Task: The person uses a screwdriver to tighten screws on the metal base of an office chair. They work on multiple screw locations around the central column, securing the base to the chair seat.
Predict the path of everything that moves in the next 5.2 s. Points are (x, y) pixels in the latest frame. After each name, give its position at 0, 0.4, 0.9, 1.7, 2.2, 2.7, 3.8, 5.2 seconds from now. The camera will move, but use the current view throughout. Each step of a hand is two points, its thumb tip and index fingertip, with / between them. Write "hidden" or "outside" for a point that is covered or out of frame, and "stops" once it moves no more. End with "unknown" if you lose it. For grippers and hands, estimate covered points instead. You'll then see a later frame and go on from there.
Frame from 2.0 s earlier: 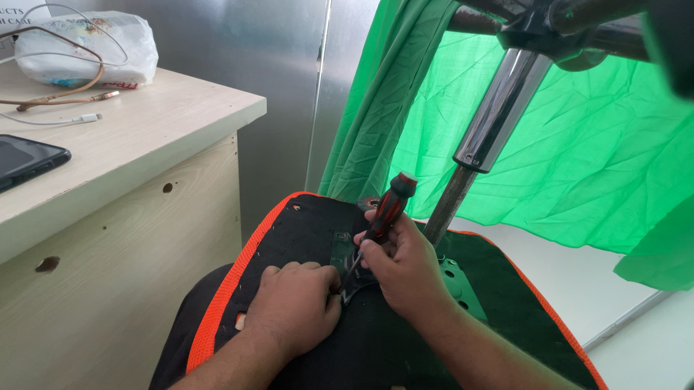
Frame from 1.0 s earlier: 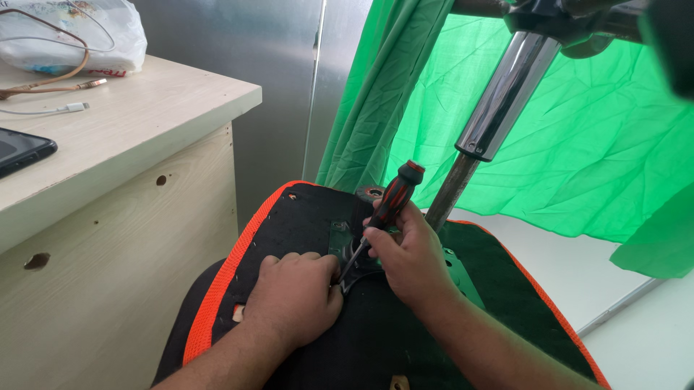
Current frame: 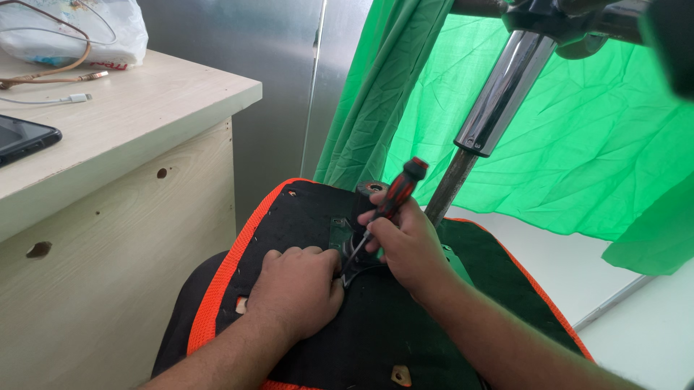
red and black screwdriver: (385, 212) (364, 205) (380, 211) (379, 213) (376, 209) (378, 215) stops
right hand: (374, 220)/(376, 200) (347, 215)/(357, 209) (357, 217)/(369, 209) (354, 221)/(370, 210) (359, 222)/(368, 209) (365, 221)/(366, 195) (358, 221)/(369, 207) (364, 223)/(363, 201)

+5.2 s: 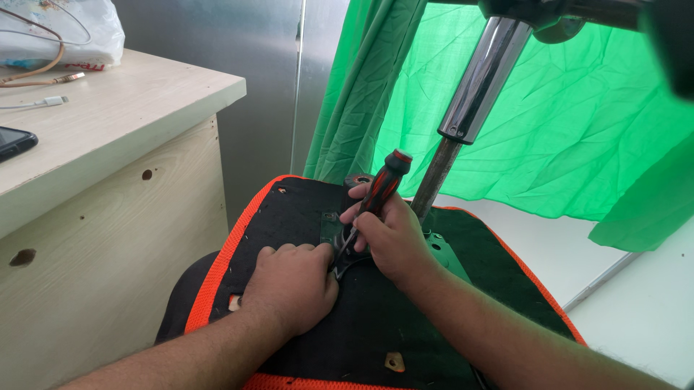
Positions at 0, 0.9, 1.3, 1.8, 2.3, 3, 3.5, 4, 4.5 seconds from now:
red and black screwdriver: (370, 206) (374, 207) (375, 214) (379, 213) (386, 216) (389, 219) (385, 220) (384, 222) (372, 232)
left hand: (329, 278)/(322, 272) (331, 277)/(324, 272) (331, 279)/(325, 271) (331, 280)/(324, 275) (331, 282)/(322, 276) (330, 281)/(321, 277) (329, 279)/(321, 277) (327, 278)/(318, 278) (309, 312)/(305, 291)
right hand: (355, 213)/(353, 191) (351, 218)/(362, 206) (352, 228)/(362, 213) (361, 222)/(372, 222) (372, 227)/(369, 217) (382, 230)/(376, 216) (382, 226)/(387, 206) (387, 220)/(383, 213) (370, 228)/(376, 215)

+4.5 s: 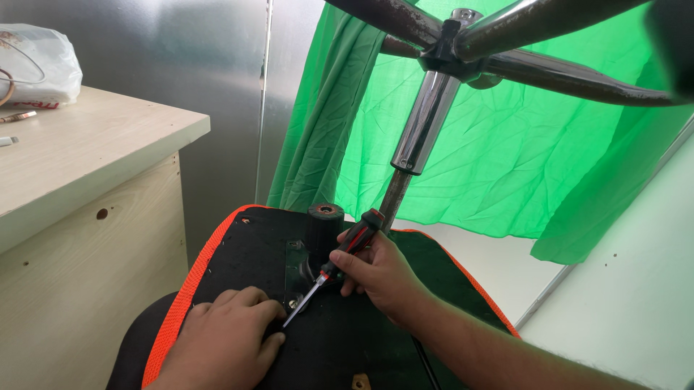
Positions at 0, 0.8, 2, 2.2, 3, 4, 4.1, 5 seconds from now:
red and black screwdriver: (338, 258) (318, 285) (300, 283) (297, 290) (294, 289) (322, 274) (326, 274) (378, 266)
left hand: (280, 340)/(275, 319) (236, 364)/(240, 351) (221, 334)/(221, 328) (217, 335)/(216, 326) (221, 336)/(215, 331) (245, 339)/(241, 329) (253, 332)/(248, 314) (323, 321)/(323, 284)
right hand: (336, 254)/(342, 242) (338, 276)/(322, 268) (315, 282)/(318, 258) (319, 286)/(320, 273) (325, 280)/(320, 267) (353, 255)/(348, 253) (357, 255)/(353, 250) (375, 262)/(391, 247)

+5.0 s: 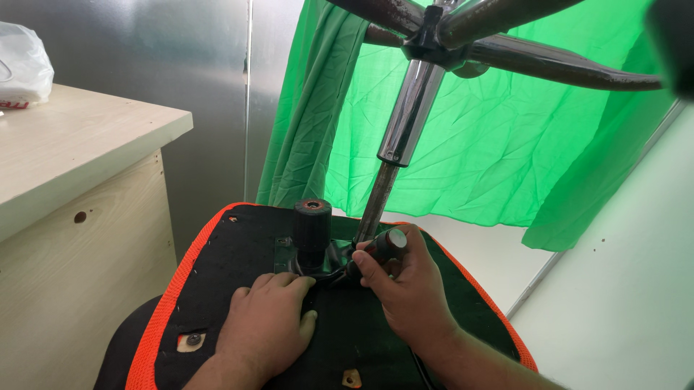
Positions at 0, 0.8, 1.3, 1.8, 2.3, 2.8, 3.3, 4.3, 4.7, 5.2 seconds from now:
red and black screwdriver: (363, 260) (379, 274) (379, 272) (377, 272) (391, 259) (428, 257) (439, 261) (418, 281) (414, 288) (449, 284)
left hand: (311, 319)/(310, 281) (311, 322)/(309, 304) stops
right hand: (360, 256)/(377, 240) (397, 248)/(413, 270) (405, 247)/(407, 256) (405, 246)/(407, 254) (418, 247)/(423, 244) (467, 241)/(472, 238) (477, 241)/(486, 236) (444, 268)/(445, 272) (442, 286)/(442, 278) (491, 281)/(500, 269)

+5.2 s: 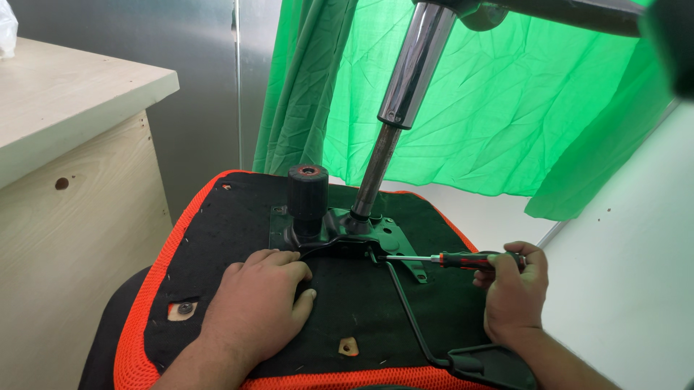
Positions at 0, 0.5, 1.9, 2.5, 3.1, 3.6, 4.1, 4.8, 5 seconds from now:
red and black screwdriver: (453, 259) (449, 251) (423, 242) (416, 246) (418, 246) (414, 251) stops
right hand: (497, 256)/(507, 244) (485, 246)/(499, 226) (453, 232)/(452, 226) (445, 230)/(443, 244) (450, 230)/(444, 246) (439, 236)/(442, 255) (439, 251)/(436, 253) (442, 237)/(443, 256) (441, 252)/(435, 252)

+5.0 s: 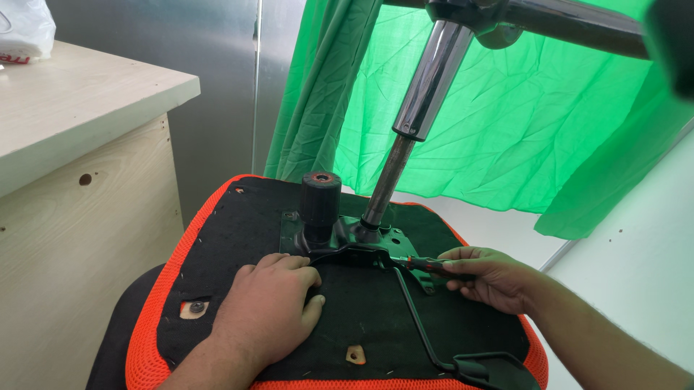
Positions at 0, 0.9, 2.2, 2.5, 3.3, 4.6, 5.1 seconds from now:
red and black screwdriver: (421, 263) (444, 249) (465, 241) stops
right hand: (448, 261)/(442, 260) (474, 230)/(466, 248) (495, 218)/(482, 226) (485, 229)/(481, 227) (483, 235)/(480, 230) (469, 232)/(470, 234) (470, 231)/(469, 233)

